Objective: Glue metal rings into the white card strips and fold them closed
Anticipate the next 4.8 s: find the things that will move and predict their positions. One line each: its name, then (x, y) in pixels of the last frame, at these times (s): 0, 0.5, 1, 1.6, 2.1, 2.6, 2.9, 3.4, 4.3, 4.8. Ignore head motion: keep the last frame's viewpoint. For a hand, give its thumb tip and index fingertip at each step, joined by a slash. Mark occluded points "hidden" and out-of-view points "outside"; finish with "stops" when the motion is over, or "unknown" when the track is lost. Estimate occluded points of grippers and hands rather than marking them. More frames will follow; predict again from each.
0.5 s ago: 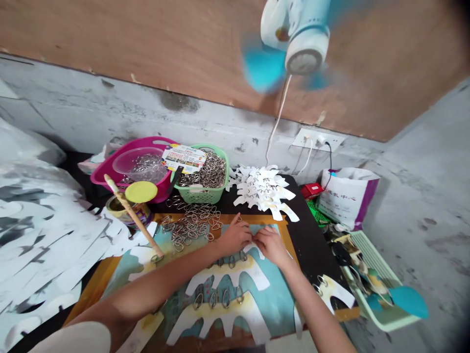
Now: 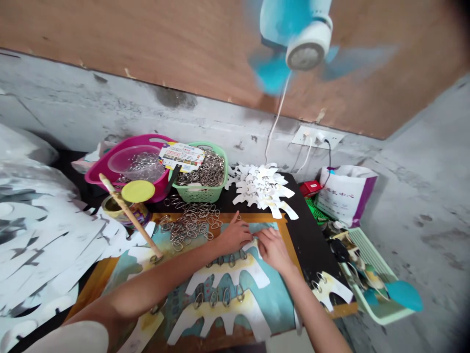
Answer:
left hand: (251, 240)/(252, 244) (246, 242)/(253, 244) (244, 246)/(254, 243) (251, 237)/(251, 242) (249, 237)/(259, 238) (247, 239)/(251, 240) (247, 239)/(251, 240) (245, 242)/(252, 240) (248, 239)/(252, 240) (246, 248)/(248, 250)
right hand: (260, 241)/(254, 238) (261, 245)/(256, 246) (262, 248)/(255, 233) (262, 251)/(255, 240) (260, 252)/(251, 243) (257, 247)/(249, 234) (256, 247)/(249, 235) (256, 246)/(253, 242) (256, 249)/(255, 248) (263, 238)/(257, 237)

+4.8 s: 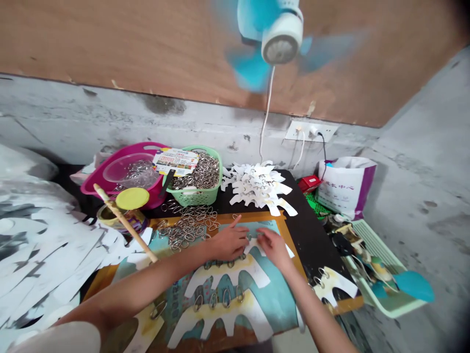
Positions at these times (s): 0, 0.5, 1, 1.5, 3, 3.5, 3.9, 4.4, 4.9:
white card strip with metal rings: (253, 243) (250, 244) (253, 230) (255, 226) (257, 230) (248, 225) (249, 215) (251, 212) (256, 216)
left hand: (243, 247)/(246, 249) (243, 246)/(246, 243) (244, 232)/(246, 215) (257, 223)/(248, 234) (248, 215)/(252, 231) (247, 212)/(239, 233) (255, 219)/(256, 229) (255, 219)/(255, 230) (251, 220)/(257, 218)
right hand: (260, 236)/(255, 235) (256, 239)/(256, 241) (263, 230)/(267, 233) (268, 227)/(263, 227) (269, 224)/(257, 221) (262, 219)/(257, 221) (259, 216)/(258, 218) (266, 219)/(259, 221) (256, 212)/(269, 210)

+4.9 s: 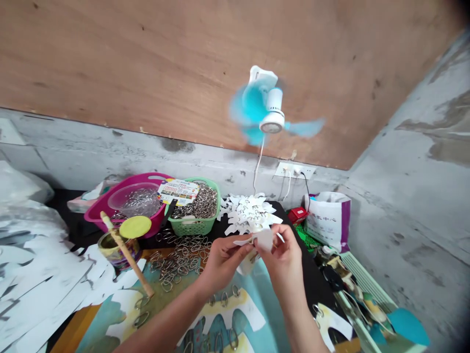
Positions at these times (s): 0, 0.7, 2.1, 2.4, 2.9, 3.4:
white card strip with metal rings: (257, 243) (255, 244) (248, 248) (247, 236) (248, 230) (254, 250)
left hand: (253, 246)/(257, 245) (256, 243)/(249, 254) (249, 245)/(249, 243) (252, 228)/(244, 243) (248, 227)/(243, 243) unknown
right hand: (258, 239)/(267, 238) (264, 240)/(263, 245) (257, 239)/(255, 243) (257, 237)/(253, 240) (257, 235)/(258, 242) (258, 238)/(263, 250)

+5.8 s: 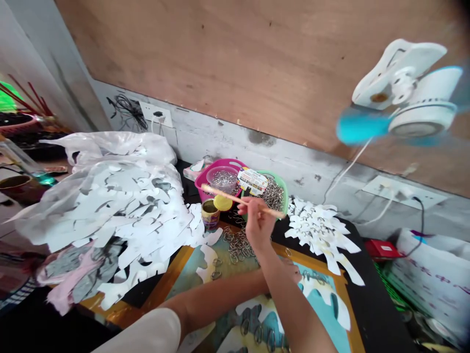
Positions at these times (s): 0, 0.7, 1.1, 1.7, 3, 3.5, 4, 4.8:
wooden-handled glue brush: (242, 201) (247, 198) (313, 234) (370, 327) (259, 235) (224, 222) (219, 213) (219, 213)
right hand: (253, 203)/(243, 202) (242, 195)/(240, 203) (351, 233)/(330, 235) (363, 317)/(362, 318) (266, 244)/(260, 237) (225, 234)/(220, 219) (277, 245)/(273, 241) (330, 279)/(325, 269)

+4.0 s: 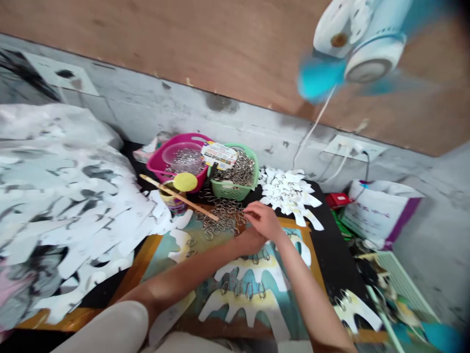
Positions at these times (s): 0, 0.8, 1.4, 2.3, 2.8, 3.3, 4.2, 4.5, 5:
white card strip with metal rings: (294, 238) (285, 241) (276, 238) (277, 242) (275, 244) (281, 236) (274, 226) (273, 235) (274, 242)
left hand: (270, 243)/(271, 236) (263, 223)/(270, 224) (255, 211)/(258, 208) (271, 243)/(268, 240) (267, 243)/(269, 239) (281, 228)/(274, 229) (270, 231)/(266, 223) (273, 244)/(279, 228) (272, 242)/(276, 244)
right hand: (248, 215)/(244, 212) (297, 234)/(294, 226) (282, 234)/(280, 233) (283, 238)/(279, 235) (279, 242)/(279, 240) (287, 224)/(289, 224) (287, 231)/(283, 234) (277, 237)/(274, 238) (283, 244)/(278, 242)

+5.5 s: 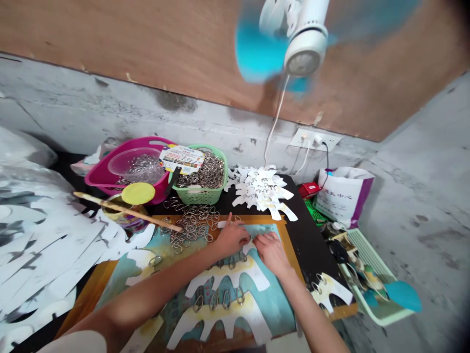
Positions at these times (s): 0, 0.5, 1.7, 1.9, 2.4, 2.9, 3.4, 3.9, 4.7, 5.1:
white card strip with metal rings: (250, 243) (249, 244) (249, 245) (249, 245) (247, 246) (248, 246) (252, 245) (248, 245) (251, 231) (254, 240)
left hand: (245, 241)/(250, 246) (247, 244)/(253, 248) (244, 239)/(259, 234) (246, 239)/(255, 238) (243, 239)/(248, 240) (241, 246)/(248, 243) (243, 251)/(243, 252) (242, 250)/(244, 247) (258, 226)/(252, 232) (252, 223)/(255, 237)
right hand: (258, 243)/(253, 247) (261, 249)/(254, 236) (256, 252)/(248, 246) (257, 252)/(250, 243) (253, 245)/(246, 238) (258, 251)/(249, 242) (265, 241)/(257, 236) (252, 241)/(253, 242) (263, 236)/(266, 245) (269, 241)/(268, 249)

